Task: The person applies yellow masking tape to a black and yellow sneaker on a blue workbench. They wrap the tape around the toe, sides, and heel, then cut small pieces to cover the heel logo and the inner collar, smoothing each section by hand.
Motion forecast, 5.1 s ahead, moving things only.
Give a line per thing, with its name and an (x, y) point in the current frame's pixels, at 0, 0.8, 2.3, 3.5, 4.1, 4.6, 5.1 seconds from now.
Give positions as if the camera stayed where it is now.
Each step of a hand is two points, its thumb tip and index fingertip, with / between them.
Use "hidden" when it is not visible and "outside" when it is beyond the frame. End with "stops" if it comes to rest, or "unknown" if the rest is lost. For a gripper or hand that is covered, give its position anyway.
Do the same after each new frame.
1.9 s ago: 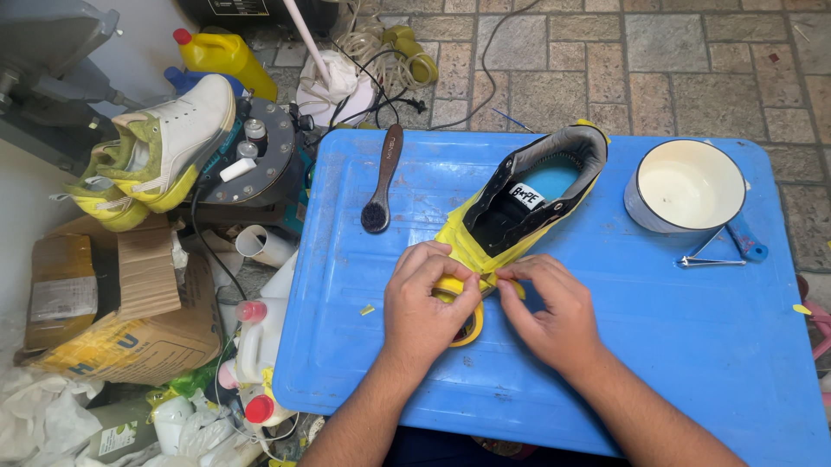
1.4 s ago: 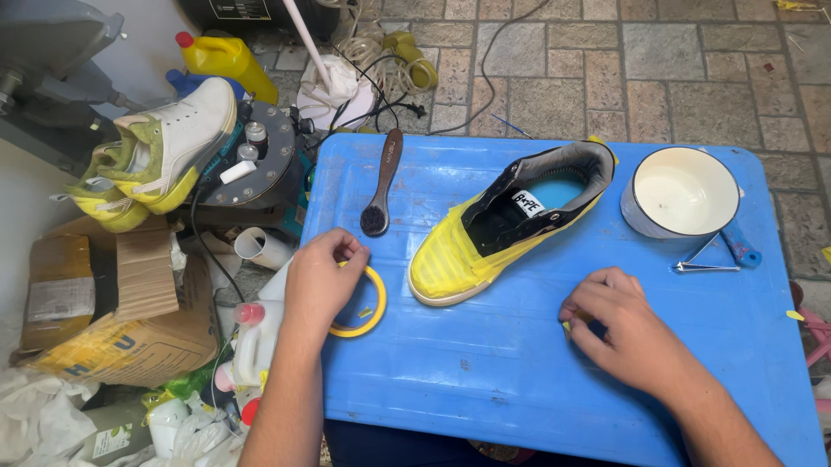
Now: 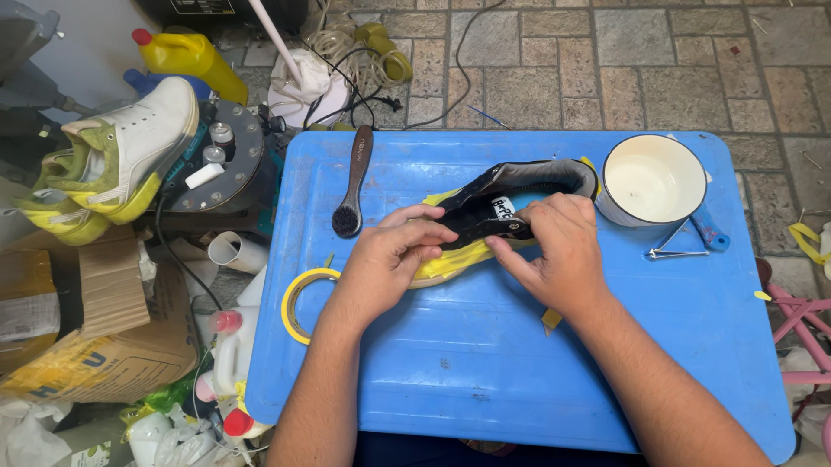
black sneaker with yellow masking tape: (491, 223) (480, 230) (484, 227) (480, 240) (466, 249) (468, 255) (474, 256)
left hand: (437, 252)/(450, 233) (473, 264)/(457, 228) (526, 212)/(524, 148) (515, 243)/(461, 195) (495, 221)/(462, 231) (425, 247)/(438, 228) (436, 310)/(440, 285)
right hand: (491, 243)/(520, 224) (487, 259)/(507, 224) (555, 204)/(546, 185) (617, 208)/(541, 192) (551, 237)/(547, 200) (547, 232)/(556, 195) (564, 219)/(566, 179)

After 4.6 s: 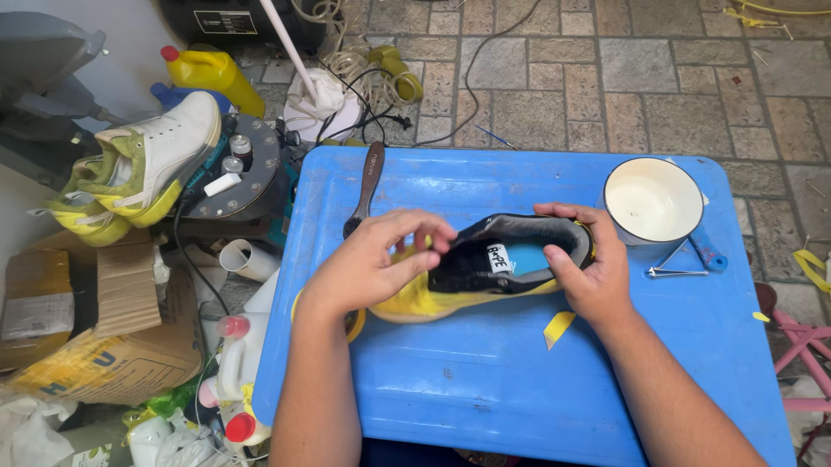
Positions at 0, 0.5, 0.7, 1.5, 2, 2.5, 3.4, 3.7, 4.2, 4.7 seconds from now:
black sneaker with yellow masking tape: (474, 266) (482, 268) (483, 268) (478, 267) (475, 275) (474, 272) (491, 217) (494, 227) (487, 237) (481, 251)
left hand: (433, 257)/(446, 240) (441, 319)/(446, 295) (441, 314)/(449, 296) (473, 321)/(466, 210) (461, 315)/(478, 218) (462, 320)/(477, 210) (497, 248)/(542, 226) (486, 255)/(531, 234) (473, 277)/(516, 219) (483, 289)/(493, 193)
right hand: (551, 247)/(560, 212) (567, 235)/(569, 197) (563, 236)/(573, 191) (559, 235)/(565, 190) (563, 275)/(548, 207) (567, 244)/(535, 209) (567, 271)/(576, 204) (569, 278)/(561, 208) (555, 290)/(546, 211) (554, 256)/(569, 197)

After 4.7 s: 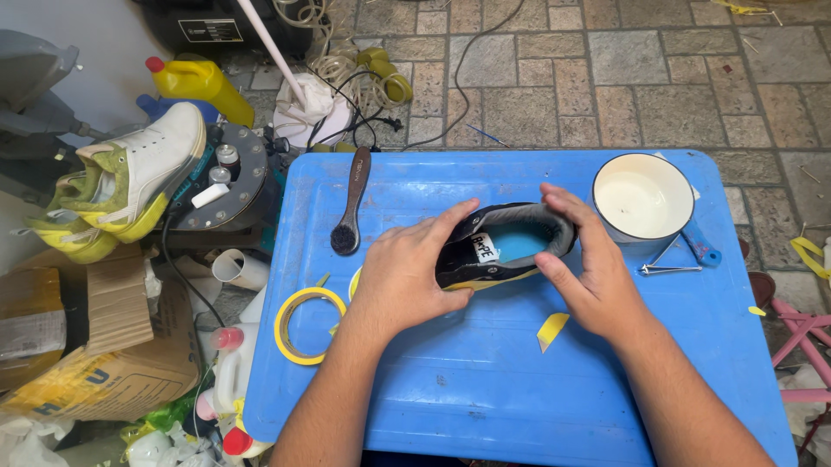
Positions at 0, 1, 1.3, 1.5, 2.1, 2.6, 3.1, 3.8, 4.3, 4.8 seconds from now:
black sneaker with yellow masking tape: (467, 256) (461, 250) (456, 258) (456, 258) (459, 259) (462, 269) (456, 291) (431, 268) stops
yellow masking tape roll: (310, 326) (310, 326) (310, 326) (312, 325) (325, 339) (335, 321) (391, 302) (409, 406) (451, 392) (420, 383)
left hand: (469, 295)/(474, 197) (455, 338)/(391, 250) (397, 343)/(347, 272) (351, 349)/(320, 314) (353, 349)/(298, 288) (335, 319)/(318, 268) (373, 289)/(394, 253) (410, 463)/(410, 354) (473, 448)/(442, 366) (448, 441)/(381, 413)
right hand: (540, 259)/(553, 199) (533, 251)/(550, 216) (549, 246)/(565, 233) (576, 254)/(574, 219) (567, 259)/(554, 194) (594, 264)/(548, 229) (505, 326)/(485, 253) (472, 307)/(482, 240) (492, 350)/(490, 331) (489, 314)/(491, 307)

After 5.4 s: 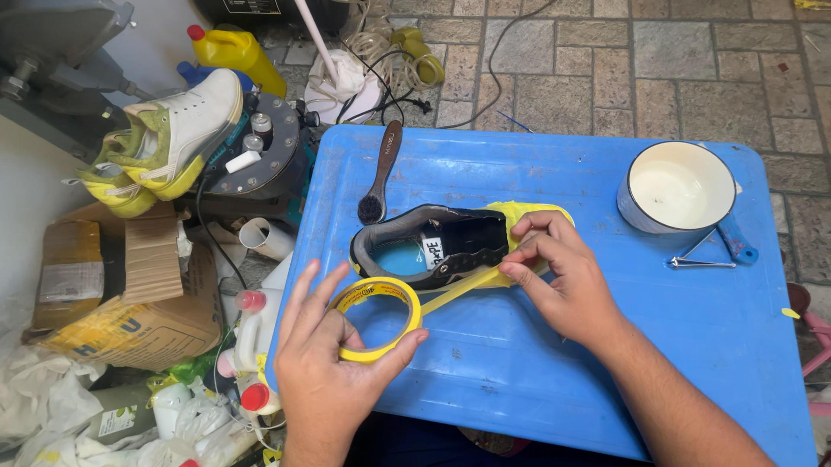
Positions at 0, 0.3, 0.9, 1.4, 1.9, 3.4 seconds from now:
yellow masking tape roll: (375, 319) (363, 318) (381, 313) (384, 320) (382, 322) (372, 276)
left hand: (410, 332)/(350, 357) (419, 323)/(370, 348) (443, 327)/(442, 317) (463, 323)/(460, 279) (462, 318)/(461, 273) (410, 282)/(385, 261)
right hand: (507, 269)/(517, 262) (506, 267)/(516, 263) (519, 262)/(526, 263) (518, 261)/(530, 261) (517, 261)/(531, 254) (451, 278)/(445, 247)

